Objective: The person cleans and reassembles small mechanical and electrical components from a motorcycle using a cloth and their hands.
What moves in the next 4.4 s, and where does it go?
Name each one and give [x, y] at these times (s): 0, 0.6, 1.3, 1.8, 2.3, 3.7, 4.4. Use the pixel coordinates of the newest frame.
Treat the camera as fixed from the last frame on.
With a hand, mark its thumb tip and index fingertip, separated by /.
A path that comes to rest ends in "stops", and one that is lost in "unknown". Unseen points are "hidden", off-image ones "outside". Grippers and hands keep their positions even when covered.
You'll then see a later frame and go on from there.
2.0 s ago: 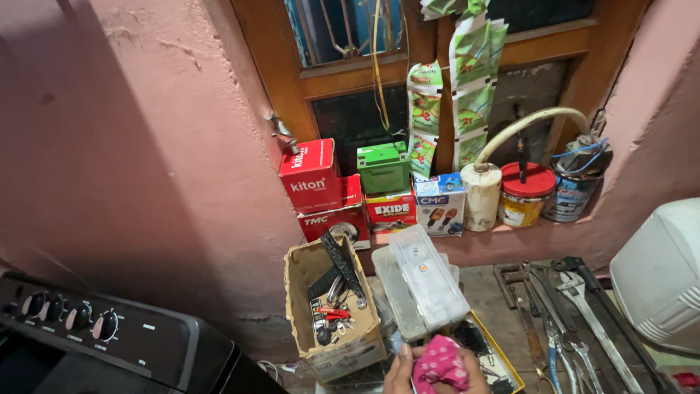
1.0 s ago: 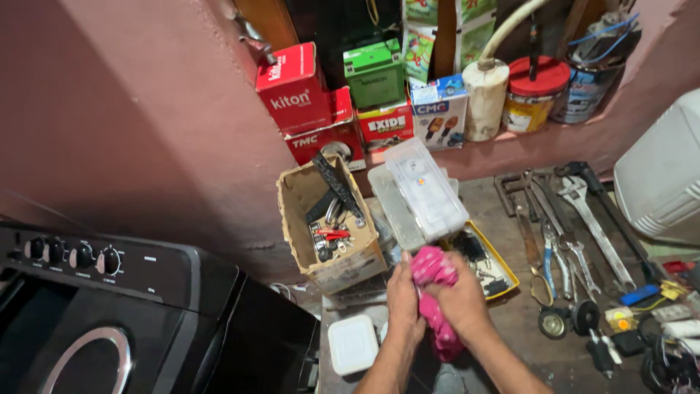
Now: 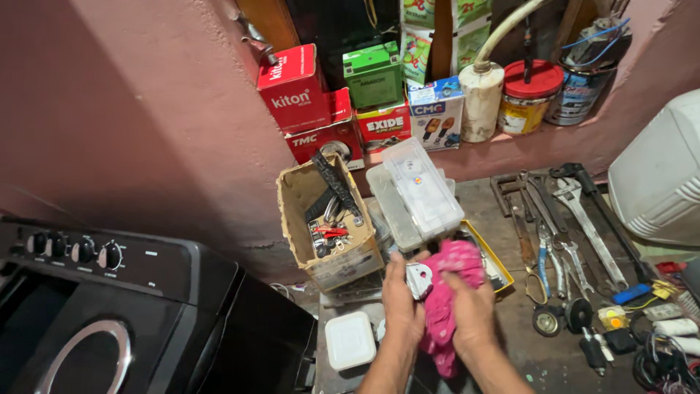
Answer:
pink polka-dot cloth: [446, 295] [447, 282] [447, 303] [438, 320] stops
silver metal bracket with rod: [419, 279] [409, 274] [406, 269] [439, 281] [525, 316] outside [620, 393]
left hand: [394, 253]/[413, 252] [387, 248]/[399, 254] [380, 245]/[401, 255] [427, 258]/[432, 254] [510, 295]/[504, 291] [601, 384]/[595, 381] [605, 387]/[597, 384]
right hand: [439, 273]/[444, 257] [432, 276]/[446, 249] [440, 278]/[451, 263] [437, 299]/[443, 270] [508, 326]/[531, 312] outside outside

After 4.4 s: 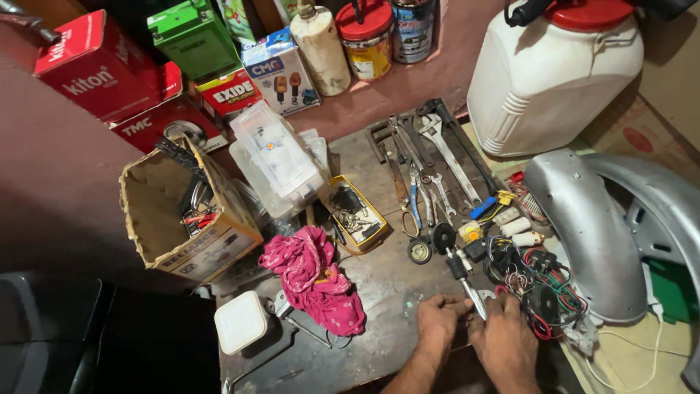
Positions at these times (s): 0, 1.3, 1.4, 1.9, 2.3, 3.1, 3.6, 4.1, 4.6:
pink polka-dot cloth: [314, 279] [305, 277] [301, 275] [307, 281] [335, 289] [347, 281] [312, 239] [309, 248] [316, 248]
small black cylindrical switch: [371, 230] [371, 230] [371, 230] [371, 230] [372, 232] [363, 214] [341, 224] [314, 236] [326, 236]
left hand: [470, 299]/[466, 298] [299, 278]/[288, 247] [295, 270]/[286, 246] [312, 276]/[320, 260] [350, 232]/[352, 225] [358, 219]/[355, 212] [317, 238]/[321, 223] [293, 237]/[304, 231] [302, 240]/[314, 240]
right hand: [476, 317]/[489, 307] [332, 305]/[346, 269] [318, 300]/[337, 262] [321, 261]/[329, 254] [341, 264]/[351, 259] [366, 264]/[368, 256] [311, 235]/[321, 218] [325, 225]/[328, 218] [332, 226]/[332, 219]

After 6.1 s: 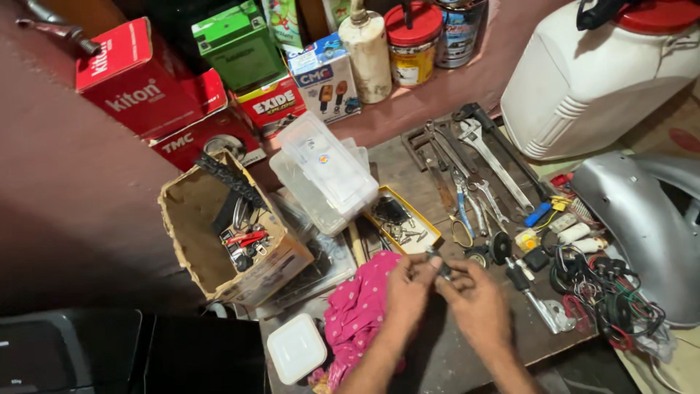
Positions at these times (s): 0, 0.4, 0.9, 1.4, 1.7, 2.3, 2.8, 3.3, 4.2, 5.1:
pink polka-dot cloth: [359, 312] [359, 312] [359, 312] [359, 312] [359, 312] [359, 312] [359, 312] [377, 317] [382, 279] [385, 307]
small black cylindrical switch: [440, 266] [505, 286] [506, 285] [510, 283] stops
black rectangular electrical module: [390, 210] [390, 210] [390, 210] [390, 210] [390, 210] [391, 215] [408, 221] [350, 253] hidden [339, 266]
left hand: [436, 262]/[433, 258] [500, 276]/[489, 272] [502, 281]/[489, 276] [492, 276]/[478, 273] [443, 275]/[431, 268] [382, 256]/[381, 247] [377, 245]/[377, 240] [354, 249]/[354, 241] [354, 263]/[370, 253] [351, 256]/[348, 260]
right hand: [438, 281]/[448, 266] [502, 291]/[516, 279] [508, 291]/[519, 282] [492, 291]/[501, 275] [451, 273]/[460, 261] [397, 228]/[404, 218] [401, 229]/[412, 215] [374, 280]/[379, 254] [368, 288]/[373, 255] [380, 287]/[397, 257]

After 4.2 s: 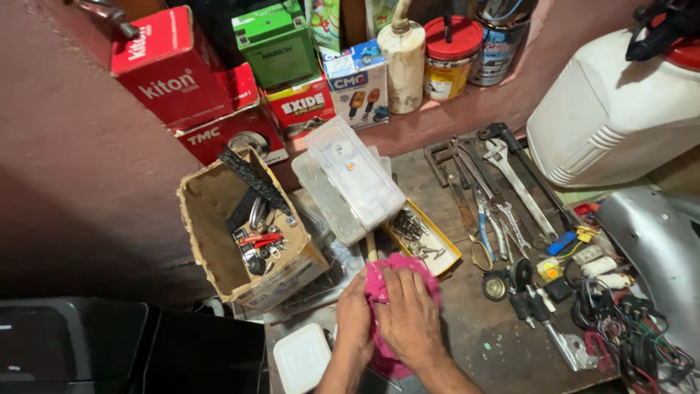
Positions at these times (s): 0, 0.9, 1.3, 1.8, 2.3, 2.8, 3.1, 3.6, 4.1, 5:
pink polka-dot cloth: [394, 295] [392, 324] [398, 319] stops
black rectangular electrical module: hidden [346, 276] [424, 268] [466, 276] [526, 296] [553, 313] [560, 317] [568, 315] [565, 313] [564, 295]
left hand: [363, 275]/[379, 266] [361, 268]/[356, 272] [436, 279]/[426, 244] [477, 292]/[468, 250] [523, 296]/[517, 285] [558, 307]/[550, 299] [562, 309]/[554, 302] [565, 303]/[561, 300] [562, 305]/[561, 299] [503, 284]/[497, 277]
right hand: [378, 303]/[385, 268] [389, 303]/[409, 272] [450, 283]/[443, 270] [482, 283]/[492, 268] [540, 314]/[549, 304] [563, 330]/[574, 323] [569, 332]/[583, 329] [579, 330]/[591, 331] [580, 330]/[588, 330] [507, 302]/[513, 297]

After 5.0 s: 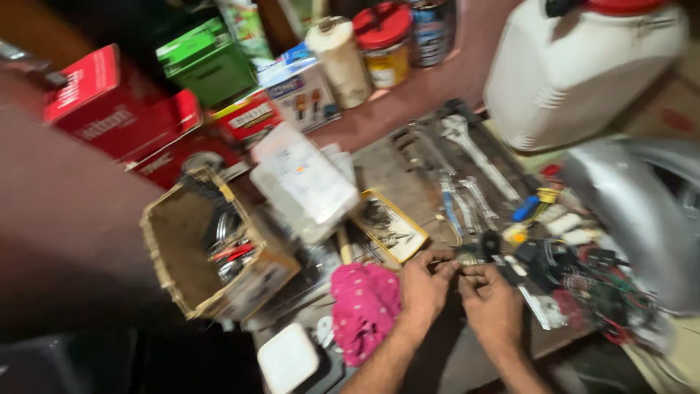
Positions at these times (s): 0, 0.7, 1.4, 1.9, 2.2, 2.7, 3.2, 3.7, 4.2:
pink polka-dot cloth: [364, 309] [362, 320] [363, 324] [356, 334] [351, 334] [353, 283] [398, 288] [383, 308] [401, 316]
small silver metal fitting: hidden hidden hidden [335, 262] [320, 257] [331, 252] [343, 245] [317, 211] [402, 255]
left hand: [454, 264]/[449, 258] [342, 314]/[340, 291] [362, 284]/[357, 285] [330, 270]/[333, 260] [316, 268]/[318, 254] [341, 269]/[345, 255] [336, 253]/[338, 239] [311, 219]/[308, 202] [399, 255]/[395, 235]
right hand: [462, 281]/[469, 275] [380, 307]/[383, 287] [393, 264]/[398, 258] [354, 326]/[367, 282] [361, 330]/[356, 302] [367, 278]/[365, 247] [407, 266]/[406, 243] [380, 305]/[381, 272] [406, 284]/[408, 274]

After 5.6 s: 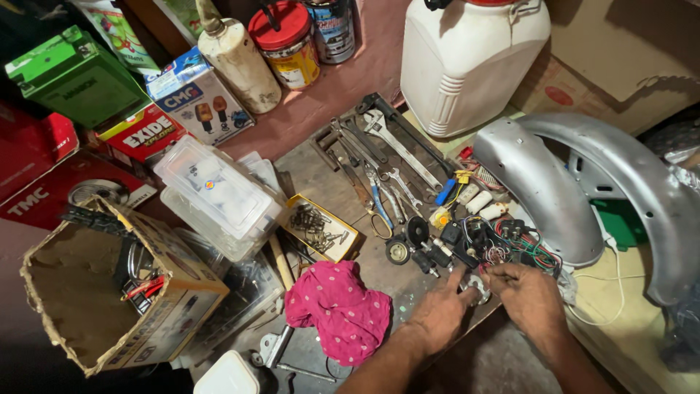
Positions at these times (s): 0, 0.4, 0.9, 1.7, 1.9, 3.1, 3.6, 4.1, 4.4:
pink polka-dot cloth: [339, 310] [339, 310] [339, 310] [338, 319] [329, 322] [366, 295] [369, 289] [317, 264] [319, 283]
silver metal bracket with rod: [475, 287] [473, 297] [466, 296] stops
yellow tray of screws: [319, 230] [319, 230] [319, 230] [319, 230] [319, 230] [320, 246] [327, 247] [298, 239] [298, 239]
left hand: [455, 313]/[480, 291] [452, 323]/[471, 301] [447, 319]/[465, 299] [355, 312]/[334, 278] [333, 307]/[320, 279] [333, 272]/[325, 267] [329, 261]/[326, 250] [311, 252]/[316, 242] [301, 265]/[305, 255]
right hand: [486, 277]/[490, 273] [483, 287]/[485, 278] [476, 286]/[478, 280] [369, 311]/[374, 275] [344, 326]/[347, 269] [378, 282]/[379, 250] [382, 281]/[381, 257] [323, 271]/[324, 226] [325, 274]/[327, 252]

